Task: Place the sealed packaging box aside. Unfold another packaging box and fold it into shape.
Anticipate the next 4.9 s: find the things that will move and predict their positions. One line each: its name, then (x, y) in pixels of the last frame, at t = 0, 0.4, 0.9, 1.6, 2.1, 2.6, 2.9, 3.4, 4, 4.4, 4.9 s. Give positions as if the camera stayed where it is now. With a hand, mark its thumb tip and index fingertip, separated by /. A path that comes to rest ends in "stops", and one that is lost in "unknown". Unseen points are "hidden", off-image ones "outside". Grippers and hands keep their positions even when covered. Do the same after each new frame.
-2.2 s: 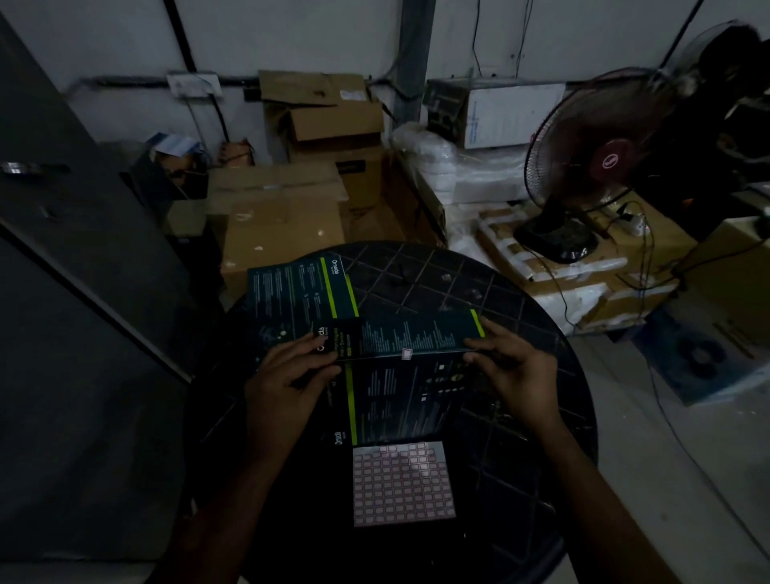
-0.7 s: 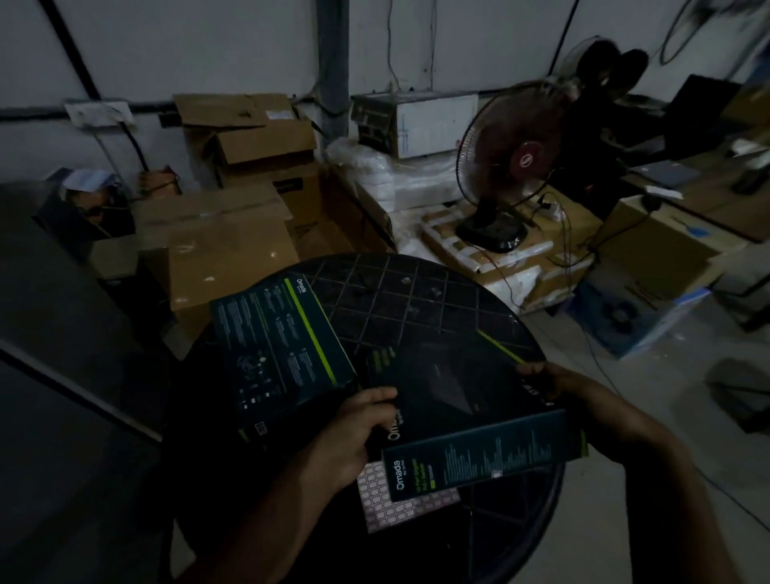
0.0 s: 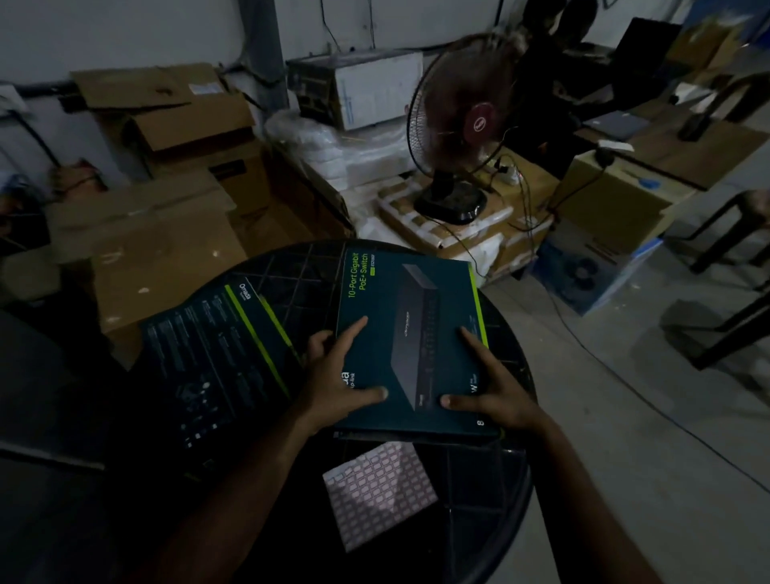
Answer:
dark green PoE switch box: (411, 340) (426, 305) (413, 296) (421, 296) stops
dark green Wi-Fi access point box: (214, 367) (214, 367) (214, 367) (214, 367) (220, 368) (223, 377) (259, 391) (267, 413) (293, 426) (325, 432) (367, 394)
left hand: (384, 393)/(367, 320) (436, 336)/(404, 295) (429, 325)/(397, 299) (384, 362)/(354, 331) (224, 466)/(193, 417) (232, 470)/(189, 418) (270, 467)/(219, 421) (265, 482)/(192, 433) (251, 476)/(203, 414) (284, 449)/(239, 400) (324, 354)/(284, 359)
right hand: (443, 405)/(456, 331) (456, 334)/(452, 295) (444, 316)/(436, 282) (395, 340)/(389, 312) (279, 436)/(268, 373) (303, 433)/(272, 369) (335, 392)/(301, 347) (338, 387)/(289, 325) (345, 392)/(298, 327) (376, 407)/(362, 359) (387, 388)/(384, 325)

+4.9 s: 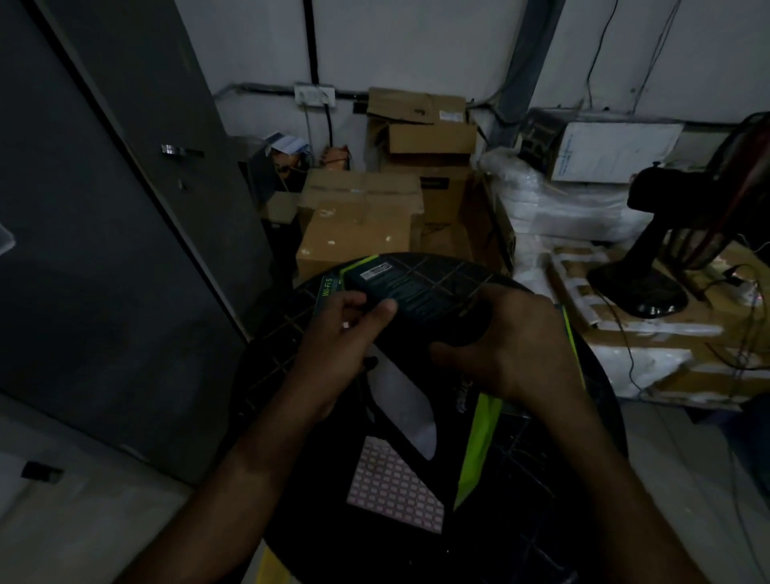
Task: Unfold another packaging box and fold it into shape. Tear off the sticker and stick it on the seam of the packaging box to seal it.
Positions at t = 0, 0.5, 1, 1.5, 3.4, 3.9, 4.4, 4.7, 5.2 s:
dark green Wi-Fi access point box: (421, 367) (429, 328) (409, 371) (400, 372) (419, 367) (417, 358) (411, 360) (411, 353) (418, 328)
sheet of red-bordered stickers: (392, 486) (392, 486) (392, 486) (392, 486) (392, 486) (395, 489) (397, 491) (396, 440) (401, 417)
left hand: (399, 302)/(377, 300) (439, 403)/(412, 260) (379, 376)/(397, 325) (355, 347)/(350, 326) (403, 358)/(403, 314) (404, 379)/(405, 304) (409, 376)/(419, 308) (407, 348)/(425, 321) (411, 364)/(415, 358)
right hand: (428, 350)/(455, 313) (456, 312)/(446, 318) (438, 367)/(433, 313) (366, 347)/(355, 336) (476, 347)/(486, 351) unknown

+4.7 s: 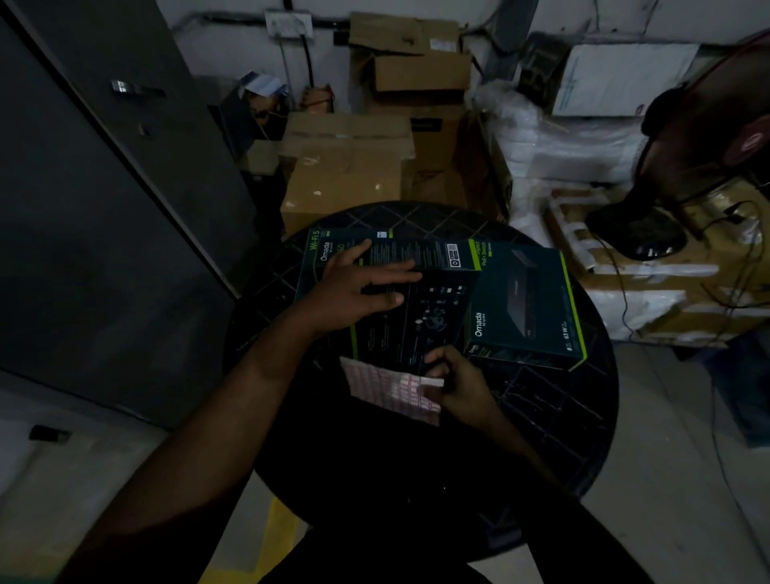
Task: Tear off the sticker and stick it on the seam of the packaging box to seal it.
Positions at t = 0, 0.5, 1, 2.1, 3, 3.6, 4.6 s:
dark green Wi-Fi access point box: (403, 303) (409, 276) (409, 269) (402, 264) (414, 287) (405, 313) (394, 311)
sheet of red-bordered stickers: (392, 390) (392, 370) (373, 360) (370, 351) (400, 365) (413, 420) (403, 421)
small seal sticker: hidden hidden hidden hidden (440, 336) (458, 400) hidden
left hand: (398, 297)/(416, 269) (403, 314)/(406, 308) (395, 311)/(401, 305) (389, 302)/(400, 292) (400, 313)/(399, 297) (382, 306)/(393, 296) (382, 283)/(392, 264)
right hand: (420, 392)/(427, 365) (425, 323)/(445, 311) (405, 317)/(409, 297) (406, 296)/(414, 291) (440, 337)/(446, 347) (456, 400)/(456, 405) (411, 272)/(412, 264)

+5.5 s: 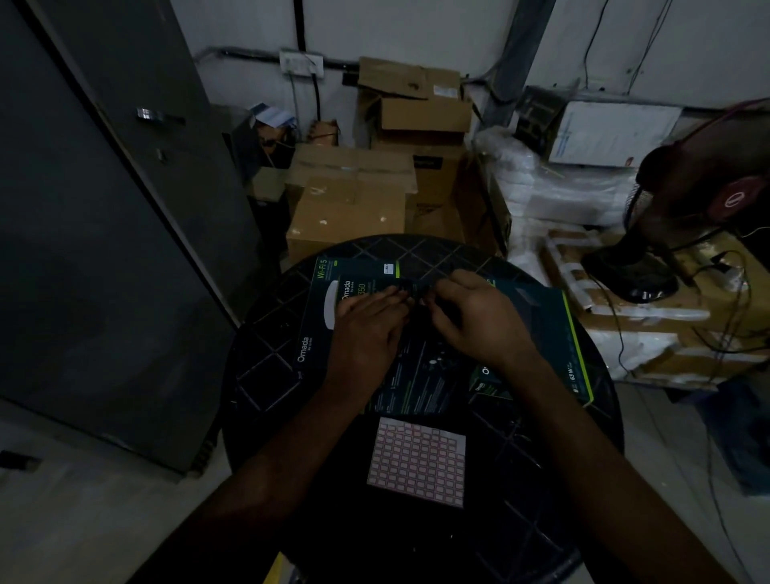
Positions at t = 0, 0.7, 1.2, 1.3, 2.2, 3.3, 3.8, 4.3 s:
left hand: (403, 317)/(411, 300) (402, 324)/(411, 304) (406, 326)/(411, 307) (406, 326)/(412, 306) (404, 330)/(413, 311) (365, 324)/(364, 308) (322, 315)/(351, 298) (396, 364)/(412, 266)
right hand: (434, 305)/(432, 299) (432, 300)/(435, 314) (426, 317)/(430, 318) (426, 320)/(429, 317) (430, 325)/(427, 322) (482, 332)/(488, 318) (467, 379)/(473, 312) (416, 365)/(417, 297)

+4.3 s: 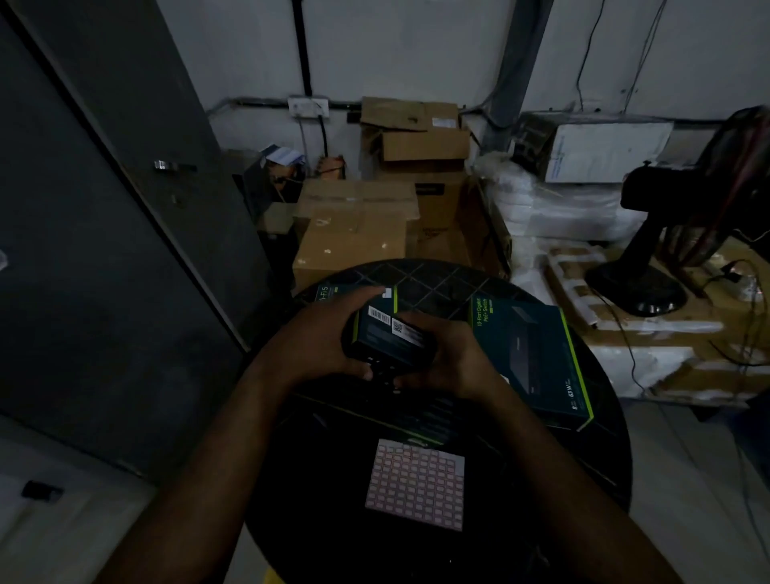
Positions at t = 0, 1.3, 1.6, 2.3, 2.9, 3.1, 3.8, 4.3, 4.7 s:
dark green Wi-Fi access point box: (391, 367) (408, 373) (407, 366) (401, 385) (400, 374) (404, 371) (418, 364) (410, 354) (414, 355)
left hand: (373, 382)/(387, 289) (366, 388)/(382, 320) (390, 364)/(399, 291) (363, 363)/(358, 329) (355, 350)/(360, 338) (352, 346)/(359, 336) (418, 382)/(408, 317) (411, 379)/(399, 312) (420, 381)/(409, 311)
right hand: (395, 383)/(395, 318) (442, 386)/(450, 315) (425, 351)/(426, 287) (379, 365)/(373, 339) (449, 350)/(449, 334) (460, 345)/(463, 330) (479, 401)/(478, 385) (434, 477)/(450, 449) (436, 467)/(442, 457)

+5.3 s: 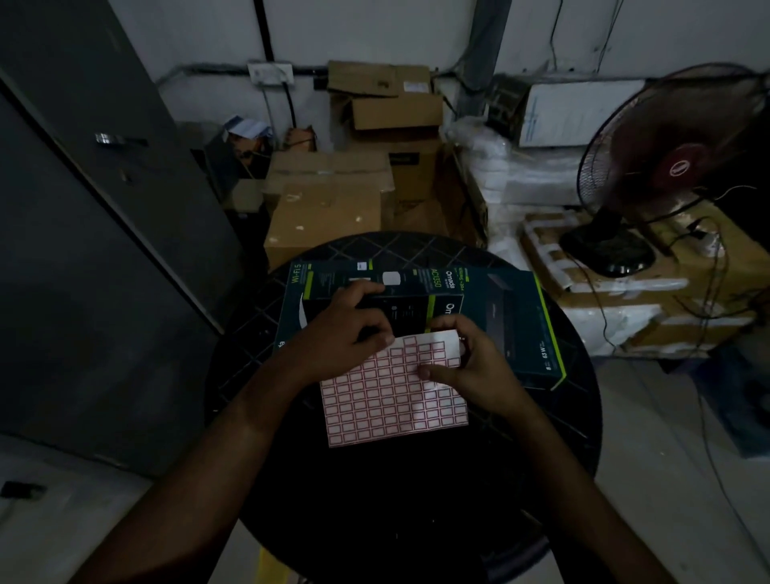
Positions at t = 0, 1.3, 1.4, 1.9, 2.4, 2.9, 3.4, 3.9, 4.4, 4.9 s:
dark green Wi-Fi access point box: (391, 307) (382, 290) (383, 289) (382, 286) (382, 292) (383, 297) (394, 313) (393, 341) (389, 342) (384, 347)
sheet of red-bordered stickers: (393, 391) (371, 378) (373, 374) (370, 370) (371, 369) (369, 362) (379, 389) (401, 453) stops
small seal sticker: hidden hidden hidden hidden hidden hidden (425, 355) (437, 417) (399, 304) hidden
left hand: (391, 337)/(389, 341) (378, 323)/(383, 323) (377, 321)/(384, 322) (378, 316)/(384, 316) (381, 316)/(384, 319) (375, 316)/(376, 322) (383, 316)/(384, 285) (371, 332)/(383, 281) (366, 316)/(379, 298) (361, 325)/(381, 302)
right hand: (420, 374)/(429, 330) (389, 325)/(387, 309) (389, 323)/(386, 307) (390, 320)/(392, 307) (398, 317)/(396, 310) (410, 307)/(406, 314) (427, 357)/(432, 376) (439, 415)/(441, 428) (408, 310)/(406, 308) (396, 304)/(390, 290)

